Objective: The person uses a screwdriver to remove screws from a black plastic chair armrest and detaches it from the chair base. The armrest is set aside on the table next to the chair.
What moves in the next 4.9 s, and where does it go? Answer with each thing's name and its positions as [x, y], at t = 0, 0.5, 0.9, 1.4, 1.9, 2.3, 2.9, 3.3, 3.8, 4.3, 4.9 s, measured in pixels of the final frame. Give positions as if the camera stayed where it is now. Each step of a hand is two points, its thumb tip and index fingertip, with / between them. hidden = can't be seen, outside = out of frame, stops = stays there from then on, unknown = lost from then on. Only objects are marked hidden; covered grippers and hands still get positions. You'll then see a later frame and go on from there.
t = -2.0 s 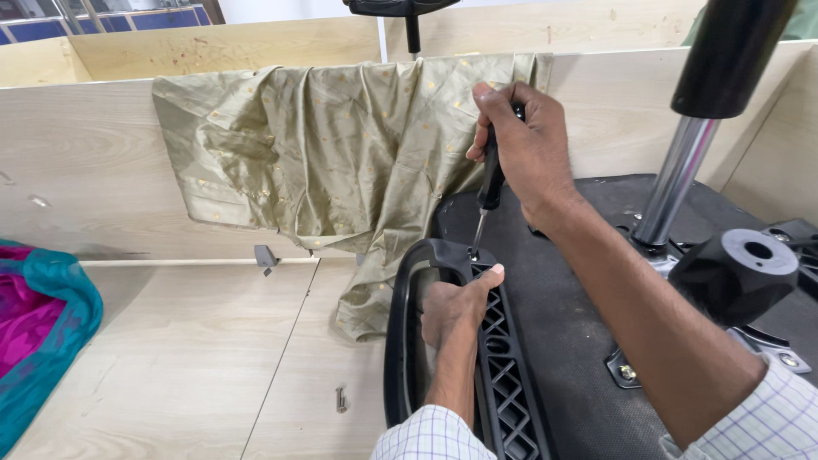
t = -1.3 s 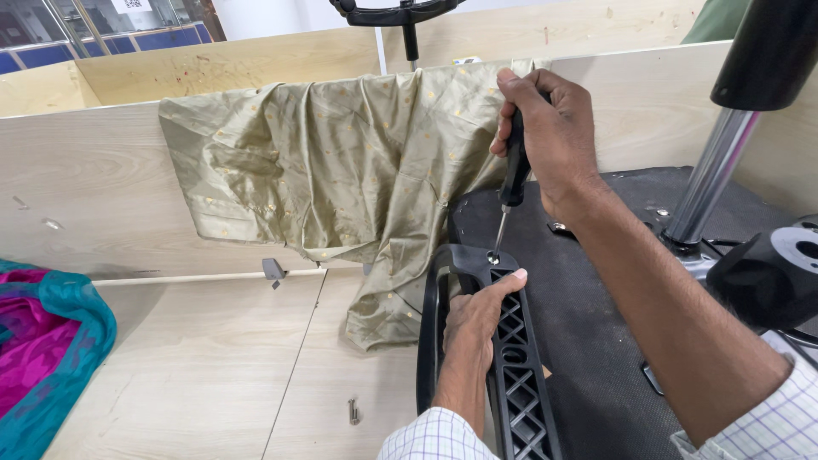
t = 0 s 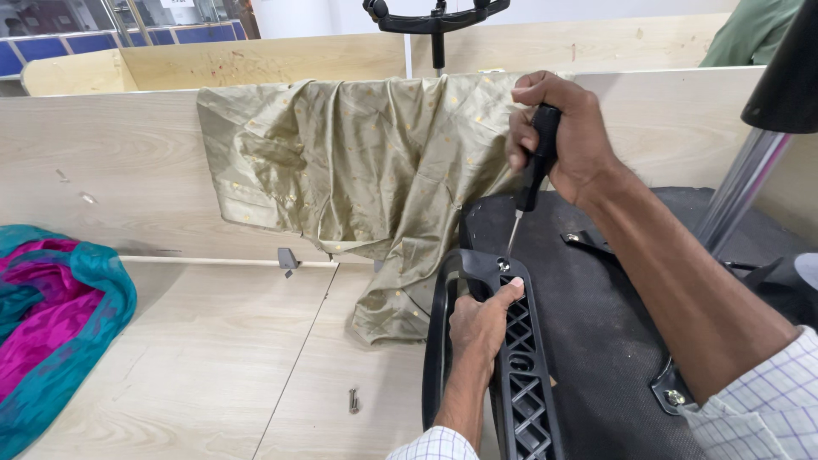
black-handled screwdriver: [530, 188] [524, 184] [527, 184] [528, 182] [528, 180] [525, 180] [529, 184] [532, 181] [532, 182] [609, 219] [571, 296]
right hand: [530, 92]/[524, 106] [504, 145]/[528, 102] [516, 130]/[543, 91] [527, 146]/[525, 93] [526, 134]/[528, 95] [522, 136]/[527, 81] [529, 144]/[539, 101] [533, 140]/[553, 73] [524, 150]/[538, 101] [557, 172]/[565, 139] [523, 249]/[529, 231]

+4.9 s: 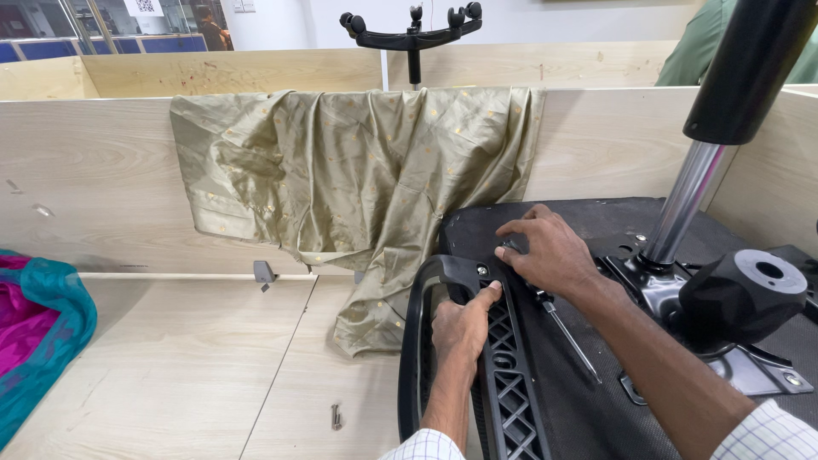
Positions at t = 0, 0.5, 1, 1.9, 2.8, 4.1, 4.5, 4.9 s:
black-handled screwdriver: [543, 299] [545, 314] [548, 317] [542, 307] [546, 307] [551, 317] [549, 317] [545, 313]
left hand: [497, 287]/[487, 316] [497, 288]/[480, 315] [499, 289]/[472, 310] stops
right hand: [498, 255]/[503, 238] [476, 276]/[488, 272] [479, 273]/[486, 274] [475, 274]/[488, 270] [474, 271]/[489, 270] [483, 275]/[491, 273] [482, 273]/[503, 280] [475, 274]/[494, 277]

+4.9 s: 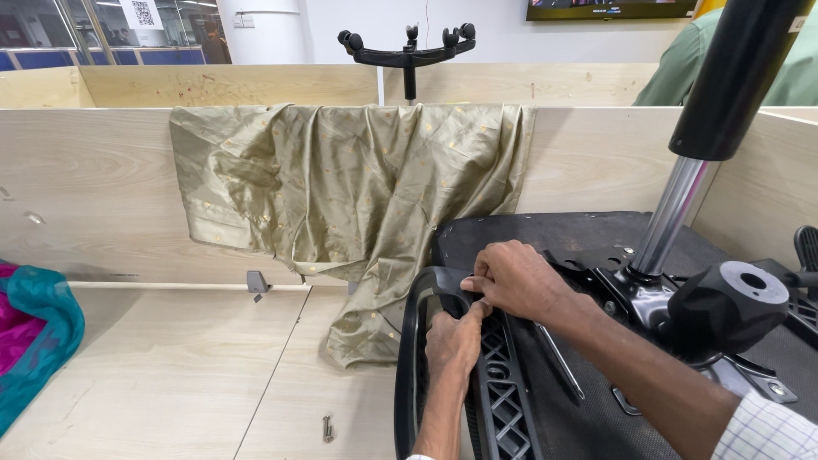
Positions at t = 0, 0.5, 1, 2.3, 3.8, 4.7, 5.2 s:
black-handled screwdriver: [537, 325] [545, 331] [538, 317] [496, 193] [487, 209] stops
right hand: [468, 286]/[486, 289] [471, 284]/[484, 284] [476, 284]/[476, 269] [490, 173]/[530, 89] [478, 187]/[482, 128] [467, 150]/[496, 127] [487, 161]/[491, 117]

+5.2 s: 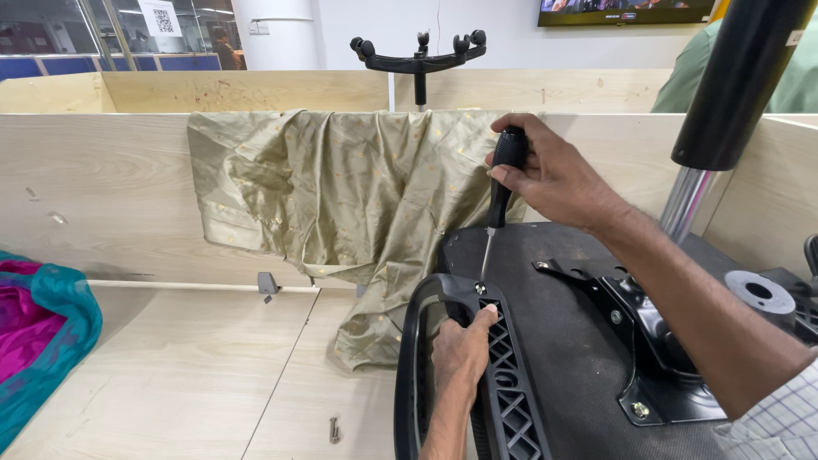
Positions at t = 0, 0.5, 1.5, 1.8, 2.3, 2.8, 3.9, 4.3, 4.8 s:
black-handled screwdriver: [497, 210] [493, 209] [504, 218] [493, 207] [495, 202] [505, 209] [549, 318] [619, 271] [700, 246]
right hand: [494, 166]/[498, 123] [483, 174]/[485, 123] [524, 127]/[530, 165] [525, 112]/[496, 143] [533, 106]/[500, 138] [548, 110]/[519, 144] [469, 279]/[486, 290] [557, 219]/[592, 207] [651, 168]/[727, 146]

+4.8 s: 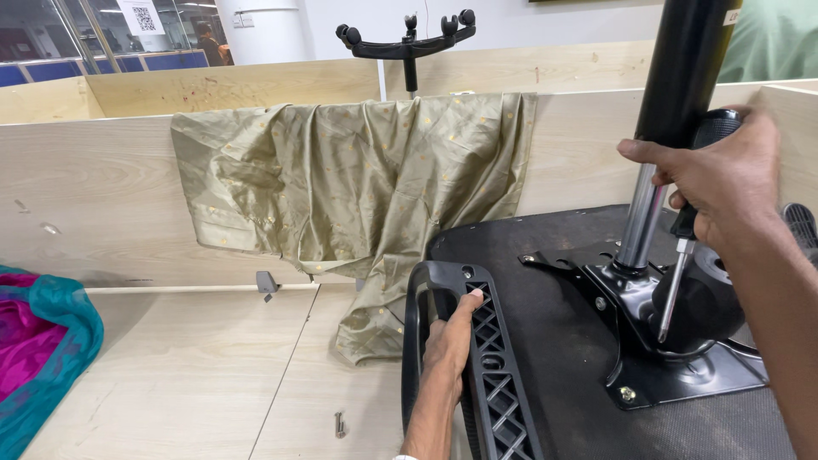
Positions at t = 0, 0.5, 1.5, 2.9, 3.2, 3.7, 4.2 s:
black-handled screwdriver: [686, 225] [661, 240] [653, 237] [585, 266] [561, 275] [565, 281] [722, 327]
black plastic loop armrest: [473, 363] [470, 363] [446, 385] [295, 424] [270, 424] [258, 429] [285, 428]
black office chair seat with base: [642, 307] [633, 307] [627, 318] [567, 330] [544, 335] [543, 340] [573, 361]
left hand: [477, 294]/[449, 328] [477, 297]/[453, 330] [460, 296]/[442, 316] [396, 376]/[365, 362] [379, 392]/[355, 380] [380, 404]/[346, 380] [458, 388]/[403, 355]
right hand: [636, 150]/[711, 124] [619, 180]/[645, 172] [613, 173]/[645, 182] [548, 216]/[573, 206] [522, 227]/[552, 216] [521, 237]/[547, 223] [655, 262]/[661, 254]

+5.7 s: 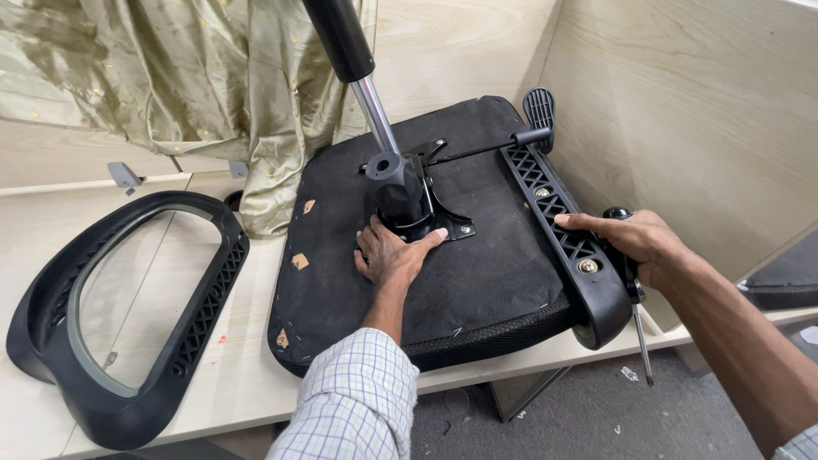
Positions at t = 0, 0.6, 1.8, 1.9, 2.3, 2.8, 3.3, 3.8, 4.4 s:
black-handled screwdriver: [631, 287] [636, 353] [588, 251] [587, 253] [599, 287] [624, 329] [620, 396] [576, 431] outside
black office chair seat with base: [422, 230] [415, 241] [407, 249] [406, 251] [412, 267] [422, 285] [426, 291] [425, 284] [421, 289]
left hand: [446, 235]/[375, 216] [442, 227]/[378, 217] [419, 214]/[377, 225] [420, 216]/[377, 225] [423, 224]/[384, 226] [437, 237]/[405, 245] [447, 243]/[407, 247] [439, 236]/[391, 225] [435, 241]/[374, 217]
right hand: [570, 227]/[591, 244] [564, 273]/[591, 300] [551, 154]/[549, 182] [549, 159]/[551, 186] [564, 184]/[567, 210] [605, 217]/[604, 244] [606, 287]/[613, 309] [566, 327]/[572, 352] [550, 350]/[554, 369]

